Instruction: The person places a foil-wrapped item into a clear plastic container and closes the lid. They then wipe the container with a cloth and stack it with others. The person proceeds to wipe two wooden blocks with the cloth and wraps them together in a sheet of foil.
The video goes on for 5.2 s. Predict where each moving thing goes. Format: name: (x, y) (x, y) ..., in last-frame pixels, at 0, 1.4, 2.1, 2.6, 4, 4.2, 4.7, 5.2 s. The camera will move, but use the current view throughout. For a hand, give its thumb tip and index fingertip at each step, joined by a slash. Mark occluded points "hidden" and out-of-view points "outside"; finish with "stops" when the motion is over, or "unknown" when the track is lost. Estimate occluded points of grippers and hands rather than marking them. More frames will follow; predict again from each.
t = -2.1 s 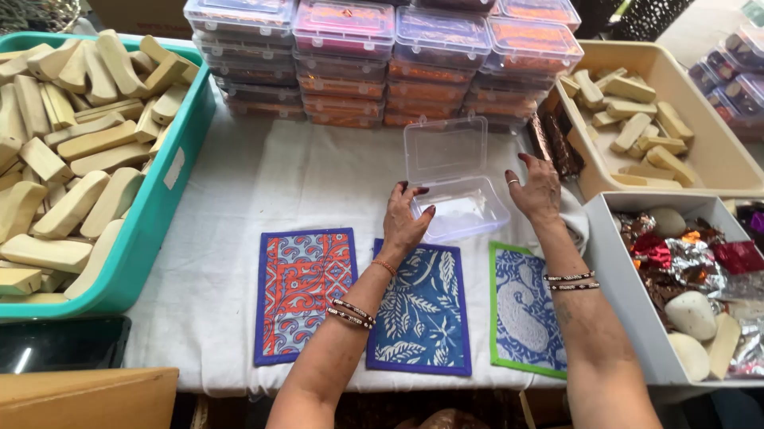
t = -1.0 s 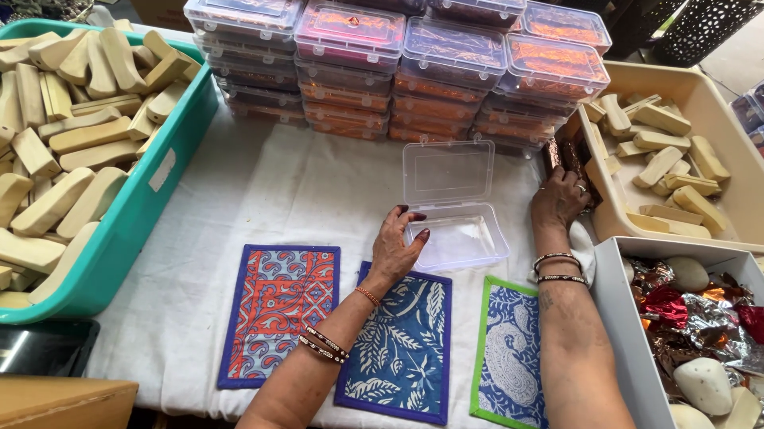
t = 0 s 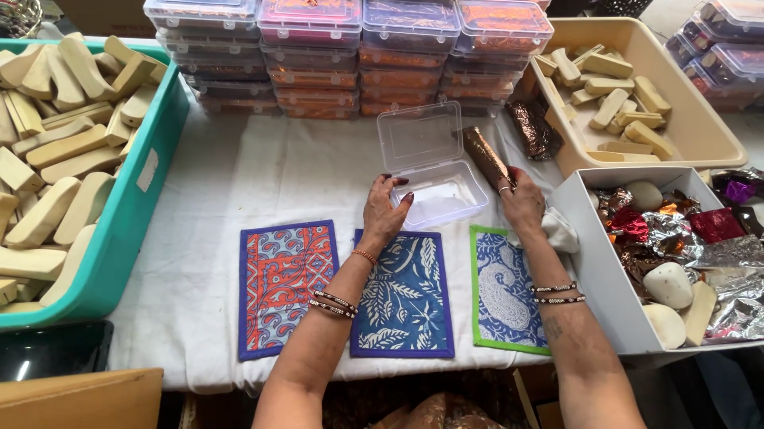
copper foil-wrapped bar: (487, 160) (509, 157) (445, 187) (450, 199) (437, 204) stops
left hand: (410, 195)/(404, 181) (415, 195)/(414, 184) (434, 205)/(390, 152) (433, 209)/(428, 188) (413, 196)/(407, 194) (415, 196)/(408, 198) (421, 200)/(413, 200) (421, 210)/(417, 203)
right hand: (502, 178)/(509, 169) (516, 173)/(529, 168) (483, 199)/(471, 185) (480, 202)/(468, 191) (456, 193)/(460, 188) (456, 194)/(461, 193) stops

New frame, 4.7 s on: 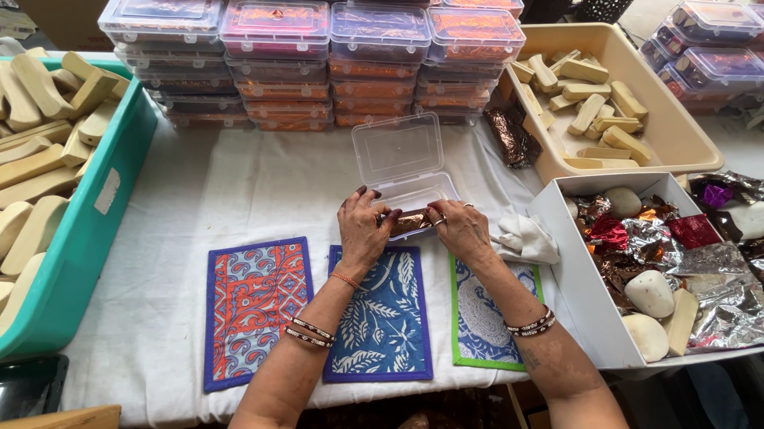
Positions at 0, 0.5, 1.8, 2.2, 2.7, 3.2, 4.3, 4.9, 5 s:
copper foil-wrapped bar with loose foil: (510, 136) (510, 136) (510, 136) (510, 136) (510, 136) (510, 136) (485, 144) (492, 155) (494, 158)
left hand: (397, 213)/(390, 213) (397, 223)/(394, 216) (386, 218)/(386, 216) (391, 220)/(381, 197) (377, 197)/(370, 185) (380, 199)/(373, 189) stops
right hand: (429, 211)/(435, 211) (430, 207)/(434, 206) (426, 209)/(437, 211) (426, 210)/(437, 211) (457, 188)/(461, 187) (480, 160)/(489, 159) (496, 161)/(503, 153) (508, 173)/(513, 164) (507, 175)/(513, 168)

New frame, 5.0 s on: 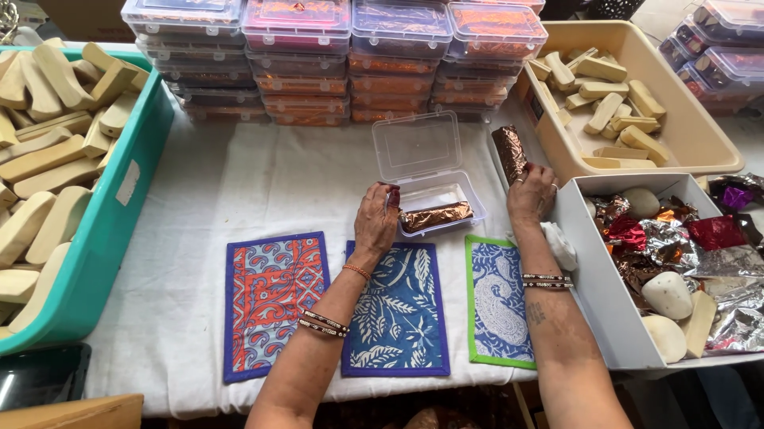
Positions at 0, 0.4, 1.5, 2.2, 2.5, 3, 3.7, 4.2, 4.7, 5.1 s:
copper foil-wrapped bar with loose foil: (511, 155) (511, 156) (495, 155) (447, 215) (449, 215) (441, 208) (432, 203) (432, 199) stops
left hand: (396, 193)/(393, 188) (395, 194)/(390, 187) (401, 198)/(392, 186) (430, 227)/(412, 174) (429, 228)/(426, 201) (425, 221)/(423, 195) (406, 198)/(406, 194) (419, 207)/(405, 194) (408, 198)/(394, 194) (420, 207)/(397, 193)
right hand: (522, 173)/(528, 166) (503, 179)/(526, 166) (520, 165)/(509, 161) (480, 203)/(468, 201) (480, 203)/(469, 202) (479, 192)/(465, 196) (449, 222)/(449, 186) (462, 195)/(464, 182) (454, 199)/(459, 179) (456, 198)/(458, 178)

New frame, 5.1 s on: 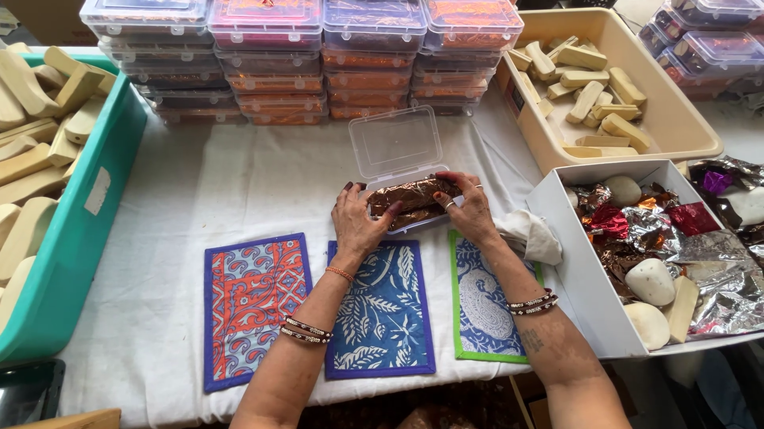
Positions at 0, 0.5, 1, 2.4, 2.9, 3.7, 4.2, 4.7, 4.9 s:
left hand: (400, 206)/(377, 193) (390, 219)/(378, 191) (392, 217)/(381, 182) (394, 213)/(385, 190) (386, 200)/(378, 196) (365, 194)/(361, 173) (387, 200)/(380, 194) (379, 201)/(367, 204) (386, 213)/(378, 215)
right hand: (436, 196)/(438, 176) (439, 194)/(442, 172) (436, 197)/(438, 181) (435, 188)/(437, 185) (453, 180)/(450, 187) (471, 171)/(456, 167) (449, 180)/(449, 187) stops

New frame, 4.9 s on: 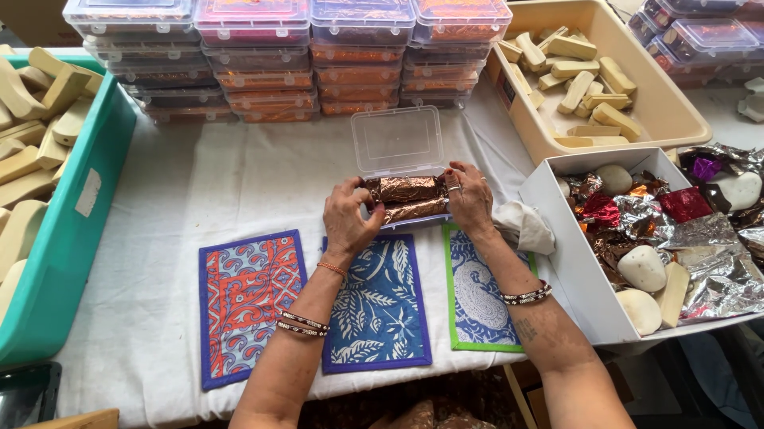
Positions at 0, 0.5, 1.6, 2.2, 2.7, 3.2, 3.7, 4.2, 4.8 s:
copper foil-wrapped bar with loose foil: (406, 188) (405, 191) (409, 188) (409, 188) (409, 187) (408, 190) (406, 191) (404, 192) (393, 179)
left hand: (380, 207)/(372, 209) (376, 209)/(368, 189) (381, 200)/(358, 167) (379, 210)/(371, 171) (376, 209)/(360, 167) (351, 175)/(355, 159) (386, 207)/(377, 177) (388, 204)/(366, 170) (366, 181)/(361, 169)
right hand: (447, 173)/(443, 181) (447, 173)/(442, 181) (465, 162)/(452, 150) (471, 159)/(448, 156) (473, 160)/(455, 149) (493, 159)/(458, 145) (481, 159)/(447, 153) (433, 184)/(440, 161) (437, 176)/(444, 152)

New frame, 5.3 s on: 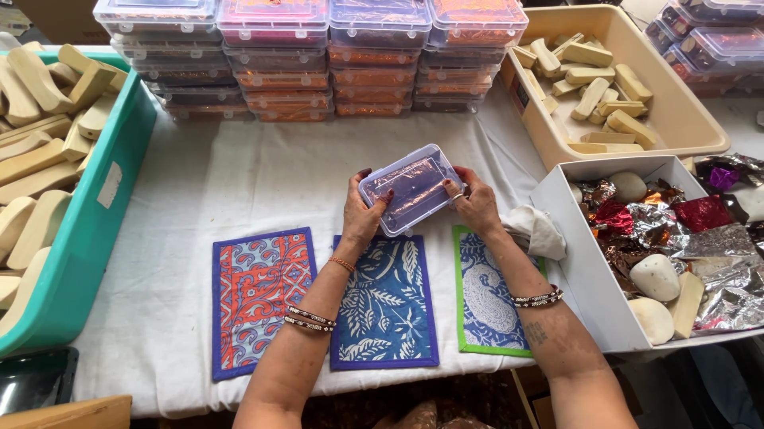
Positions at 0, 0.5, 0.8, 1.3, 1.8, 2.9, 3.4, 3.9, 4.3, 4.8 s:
clear plastic container with hinged lid: (412, 189) (409, 191) (409, 191) (406, 192) (404, 194) (419, 193) (423, 203) (400, 186) (418, 203) (399, 186)
copper foil-wrapped bar: (418, 204) (416, 205) (415, 205) hidden hidden hidden hidden (403, 201) (417, 220) (404, 203)
copper foil-wrapped bar with loose foil: (407, 181) (405, 183) (404, 182) hidden hidden hidden hidden (397, 179) (417, 196) (396, 179)
white wiping cloth: (536, 231) (536, 231) (513, 231) (400, 191) (418, 172) (398, 171) (441, 157) (447, 151) (453, 150) (447, 148)
left hand: (391, 191)/(371, 171) (392, 193)/(368, 172) (391, 192)/(368, 172) (392, 194)/(369, 173) (386, 193)/(370, 177) (402, 213)/(384, 176) (406, 218)/(393, 180) (358, 179)/(355, 163) (380, 187)/(378, 170) (359, 178)/(355, 163)
right hand: (446, 182)/(452, 170) (480, 169)/(482, 160) (496, 235)/(505, 219) (411, 196)/(412, 176) (433, 169)/(434, 152) (412, 175)/(414, 148) (444, 163)/(442, 145) (447, 168)/(440, 152) (463, 161)/(444, 154) (449, 158)/(428, 151)

